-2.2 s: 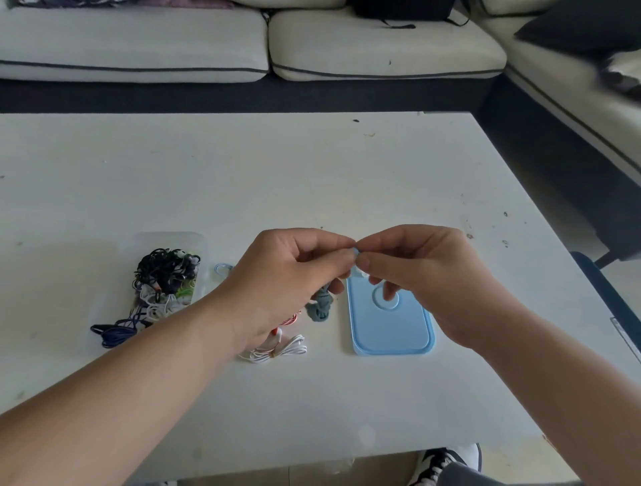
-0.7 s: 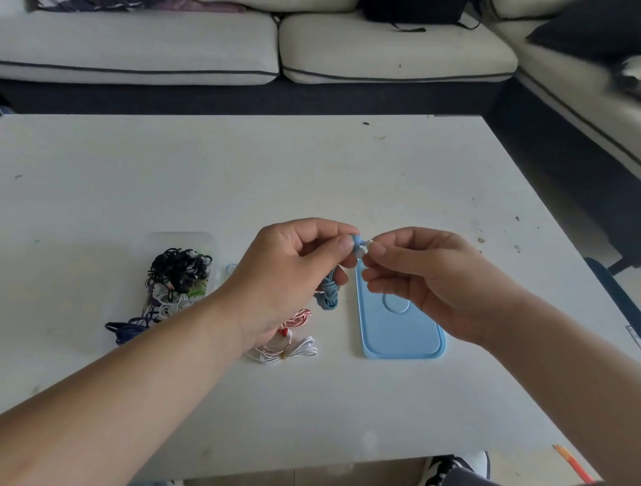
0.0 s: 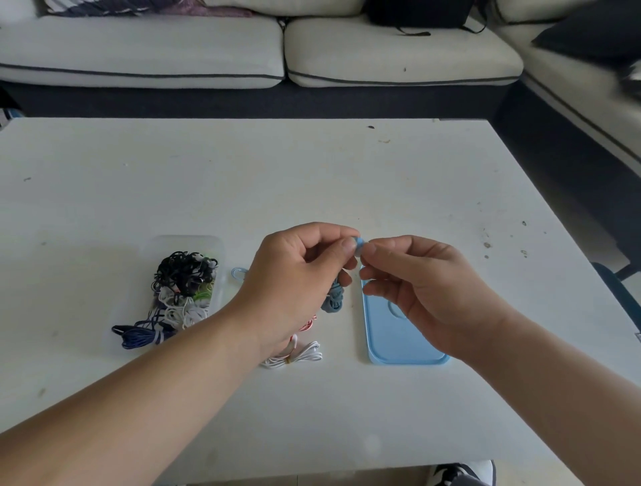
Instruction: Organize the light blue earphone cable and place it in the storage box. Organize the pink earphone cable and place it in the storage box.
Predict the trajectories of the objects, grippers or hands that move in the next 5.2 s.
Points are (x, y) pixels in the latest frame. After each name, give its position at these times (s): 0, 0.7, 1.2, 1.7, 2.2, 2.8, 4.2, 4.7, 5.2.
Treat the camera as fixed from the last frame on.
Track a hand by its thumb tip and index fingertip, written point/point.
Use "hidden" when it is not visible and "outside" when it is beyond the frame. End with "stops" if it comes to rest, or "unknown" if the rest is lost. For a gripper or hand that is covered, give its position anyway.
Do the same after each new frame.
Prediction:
light blue earphones: (334, 295) (352, 238) (339, 293) (321, 294) (276, 296) (192, 290) (165, 274) (167, 284) (168, 293)
white silicone ear tip: (365, 246) (370, 244) (374, 243) (360, 245) (308, 247) (235, 238) hidden hidden hidden
left hand: (346, 243)/(358, 238) (340, 240)/(350, 233) (352, 246)/(364, 239) (342, 246)/(352, 243) (299, 247)/(309, 248) (218, 241)/(228, 239) (164, 283)/(180, 274) (168, 281)/(179, 271) (293, 322)/(296, 309)
right hand: (368, 254)/(368, 260) (364, 255)/(355, 250) (382, 248)/(375, 252) (372, 254)/(358, 251) (319, 251)/(306, 247) (245, 241)/(237, 236) (216, 269)/(212, 275) (226, 272)/(222, 278) (313, 300)/(308, 312)

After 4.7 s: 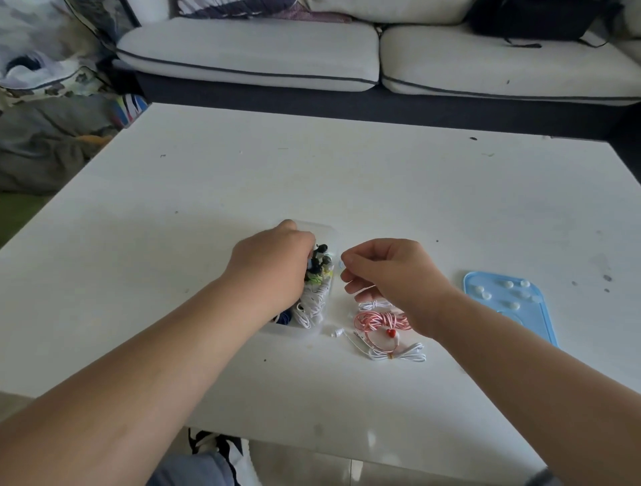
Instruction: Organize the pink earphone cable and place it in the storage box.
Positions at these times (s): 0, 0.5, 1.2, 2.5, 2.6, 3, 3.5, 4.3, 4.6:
pink earphones: (383, 322) (396, 321) (401, 279) (401, 279) (400, 276) (411, 276) (454, 286) (435, 285) (423, 294)
left hand: (292, 262)/(302, 254) (403, 320)/(407, 309) (449, 275)/(444, 273) (460, 259)/(466, 260) (462, 252)/(466, 252) (471, 255)/(478, 243) (530, 268)/(542, 262) (493, 270)/(507, 264) (484, 279)/(495, 273)
right hand: (350, 262)/(346, 267) (429, 302)/(423, 314) (459, 302)/(439, 273) (487, 309)/(460, 278) (493, 296)/(476, 274) (512, 268)/(500, 269) (539, 295)/(530, 288) (541, 312)/(534, 315) (532, 311)/(518, 315)

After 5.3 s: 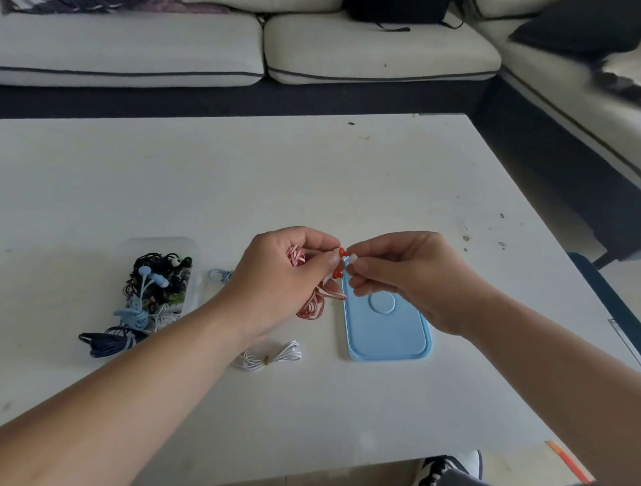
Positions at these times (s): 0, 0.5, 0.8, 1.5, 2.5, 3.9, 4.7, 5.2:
pink earphones: (306, 283) (307, 286) (307, 287) (312, 282) (308, 281) (304, 264) (300, 262) (294, 260)
white silicone ear tip: (352, 259) (352, 259) (353, 265) (352, 275) (354, 264) (351, 249) (339, 247) (333, 241)
left hand: (334, 255)/(338, 249) (336, 263)/(346, 261) (338, 265)/(343, 266) (342, 275)/(343, 279) (338, 265)/(342, 267) (333, 256)/(338, 254) (328, 250)/(328, 249) (326, 247)/(322, 245)
right hand: (357, 269)/(350, 260) (360, 267)/(348, 263) (359, 274)/(349, 270) (361, 282)/(355, 274) (359, 273)/(348, 273) (361, 258)/(348, 262) (345, 253)/(338, 258) (348, 243)/(337, 248)

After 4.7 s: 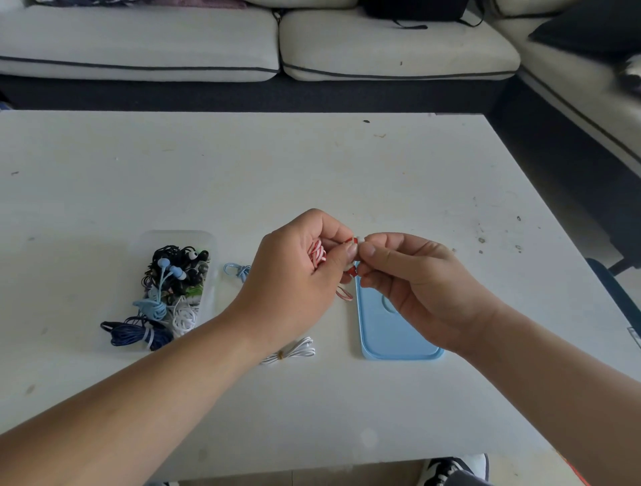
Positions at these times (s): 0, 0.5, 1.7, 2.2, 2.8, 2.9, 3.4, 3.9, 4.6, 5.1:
pink earphones: (319, 260) (314, 257) (318, 256) (320, 256) (319, 256) (318, 256) (318, 255) (335, 268) (319, 265) (317, 266)
right hand: (366, 252)/(358, 256) (369, 242)/(357, 247) (372, 247)/(362, 245) (376, 248)/(370, 253) (364, 248)/(354, 254) (364, 247)/(352, 251) (360, 245)/(350, 246) (365, 252)/(349, 253) (371, 250)/(359, 251) (373, 250)/(366, 239)

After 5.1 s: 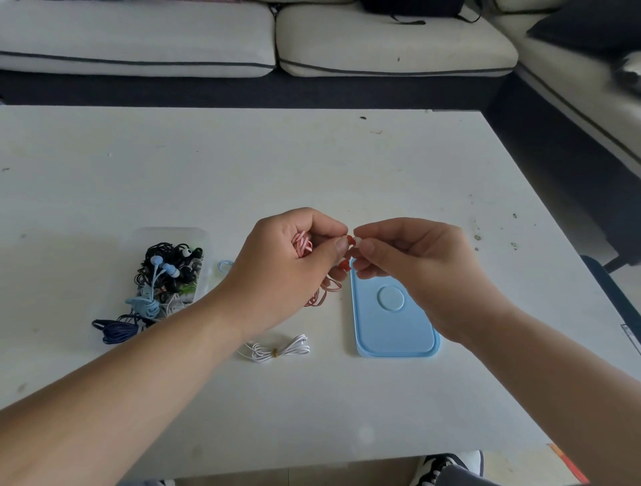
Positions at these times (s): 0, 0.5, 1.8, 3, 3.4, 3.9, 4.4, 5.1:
pink earphones: (311, 264) (310, 268) (308, 254) (306, 250) (306, 251) (306, 251) (305, 260) (306, 264)
white silicone ear tip: (357, 241) (356, 245) (357, 233) (352, 230) (348, 228) (342, 228) (349, 229) (356, 238)
left hand: (338, 244)/(344, 241) (339, 246)/(345, 246) (345, 250)/(344, 239) (339, 239)/(339, 237) (336, 237)/(334, 233) (334, 234)/(332, 233) (336, 234)/(334, 230) (341, 242)/(342, 239)
right hand: (367, 247)/(360, 236) (364, 252)/(356, 247) (366, 238)/(352, 236) (361, 241)/(353, 245) (354, 238)/(346, 242) (353, 234)/(343, 236) (358, 234)/(351, 239) (365, 245)/(352, 244)

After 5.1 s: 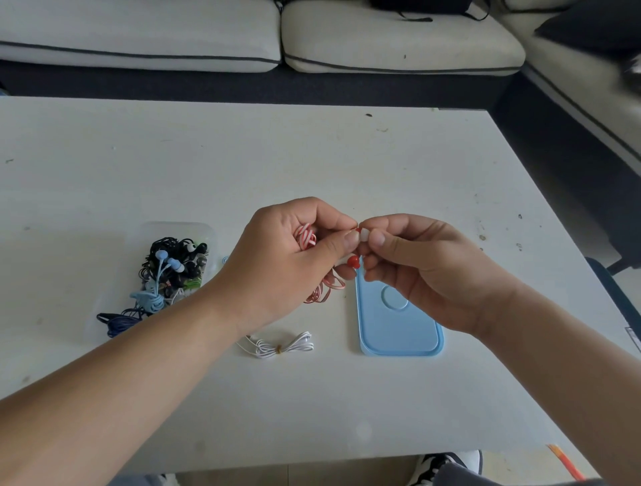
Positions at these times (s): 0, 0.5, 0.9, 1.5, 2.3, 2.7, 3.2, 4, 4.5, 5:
pink earphones: (314, 261) (312, 268) (281, 280) (294, 243) (282, 255) (283, 261) (287, 263) (302, 272) (307, 277) (322, 269)
white silicone ear tip: (365, 235) (362, 241) (340, 253) (337, 224) (323, 221) (328, 225) (332, 228) (334, 232) (335, 235) (346, 220)
left hand: (349, 240)/(350, 236) (346, 244)/(352, 244) (329, 253)/(330, 258) (322, 230)/(326, 231) (313, 224)/(319, 227) (313, 226)/(321, 229) (316, 229)/(324, 230) (324, 256)/(326, 232) (330, 260)/(330, 234) (345, 247)/(341, 218)
right hand: (374, 243)/(360, 242) (370, 246)/(359, 245) (350, 263)/(339, 257) (340, 230)/(321, 234) (336, 227)/(328, 226) (338, 227)/(330, 227) (341, 232)/(332, 233) (382, 266)/(384, 273) (399, 262)/(396, 266) (427, 226)/(430, 226)

